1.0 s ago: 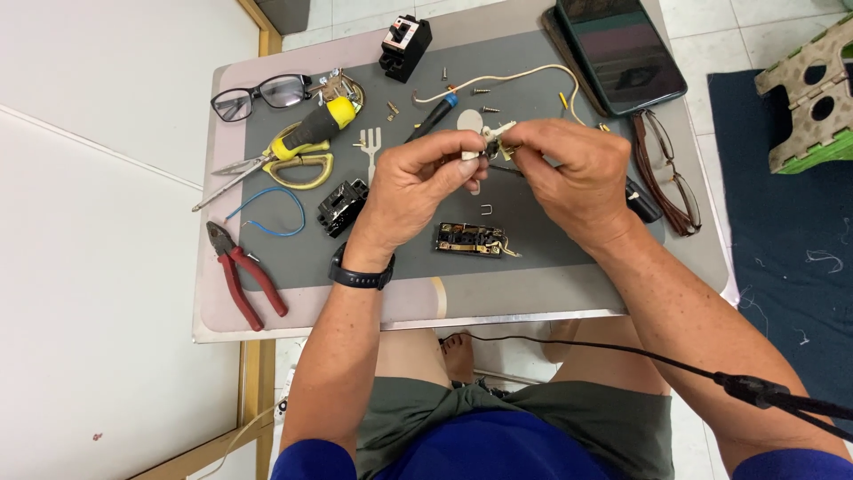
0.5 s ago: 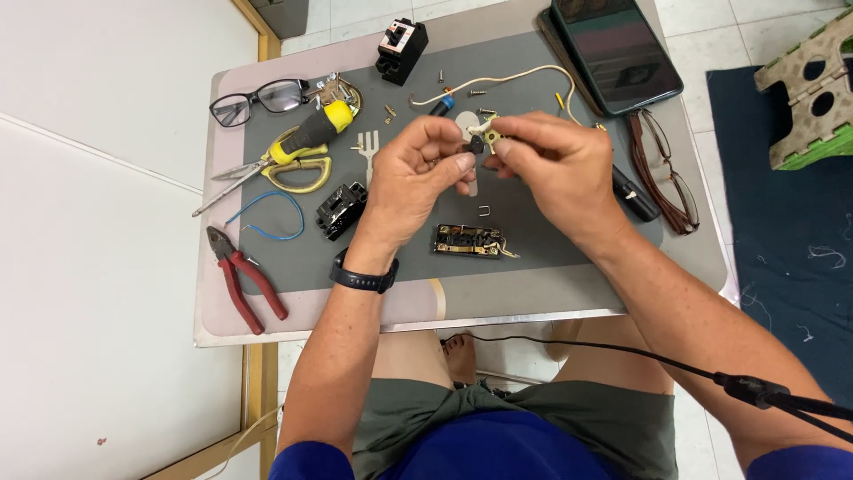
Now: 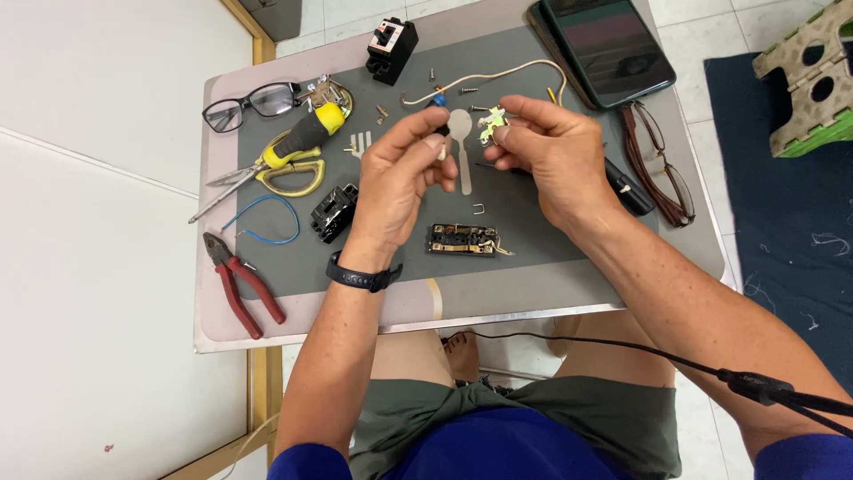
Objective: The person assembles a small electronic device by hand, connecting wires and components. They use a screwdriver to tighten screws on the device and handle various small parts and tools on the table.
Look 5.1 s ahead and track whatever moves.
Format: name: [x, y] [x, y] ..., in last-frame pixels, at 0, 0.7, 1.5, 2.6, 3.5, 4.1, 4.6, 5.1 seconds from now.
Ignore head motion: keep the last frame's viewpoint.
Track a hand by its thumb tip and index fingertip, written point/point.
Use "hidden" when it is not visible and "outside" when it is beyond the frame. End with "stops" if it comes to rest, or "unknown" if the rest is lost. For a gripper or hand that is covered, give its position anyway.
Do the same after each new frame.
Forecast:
cream and brass switch mechanism: [492, 125] [484, 134] [474, 151] [487, 141] [482, 133] stops
open black breaker housing with brass contacts: [464, 240] [464, 240] [464, 240] [464, 240] [464, 240] [464, 240] [457, 244] [476, 132]
left hand: [439, 139]/[444, 116] [475, 152]/[480, 152] [461, 150]/[475, 151] [445, 149]/[450, 134] [431, 166]/[451, 162] [443, 192]/[440, 200] [432, 159]/[439, 166] [449, 125]/[445, 139]
right hand: [499, 134]/[502, 104] [490, 141]/[496, 128] [486, 144]/[481, 117] [492, 150]/[488, 132] [584, 428]/[599, 445] [489, 120]/[476, 100] [441, 269]/[435, 215] [475, 155]/[466, 123]

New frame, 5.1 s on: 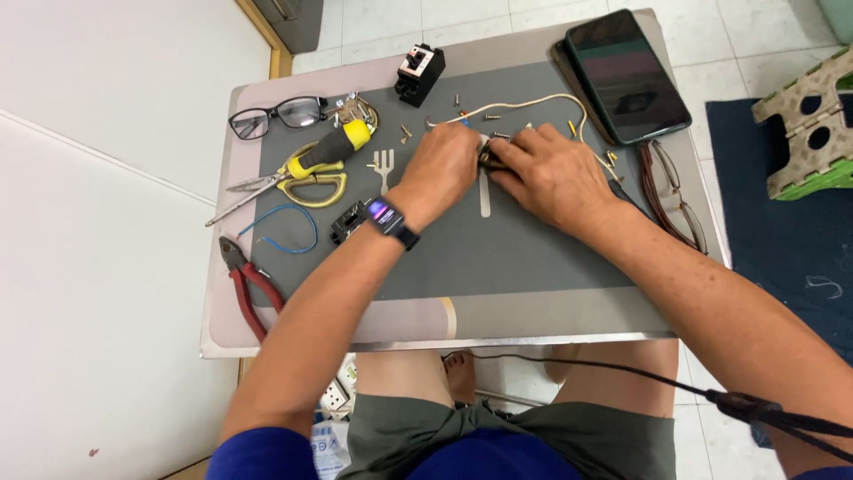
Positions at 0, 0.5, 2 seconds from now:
open black breaker housing with brass contacts: [498, 156] [524, 131] [524, 131]
left hand: [471, 147]/[466, 160] [376, 86]/[379, 105] [427, 111]/[432, 71]
right hand: [496, 177]/[491, 147] [516, 198]/[541, 199] [536, 236]/[525, 227]

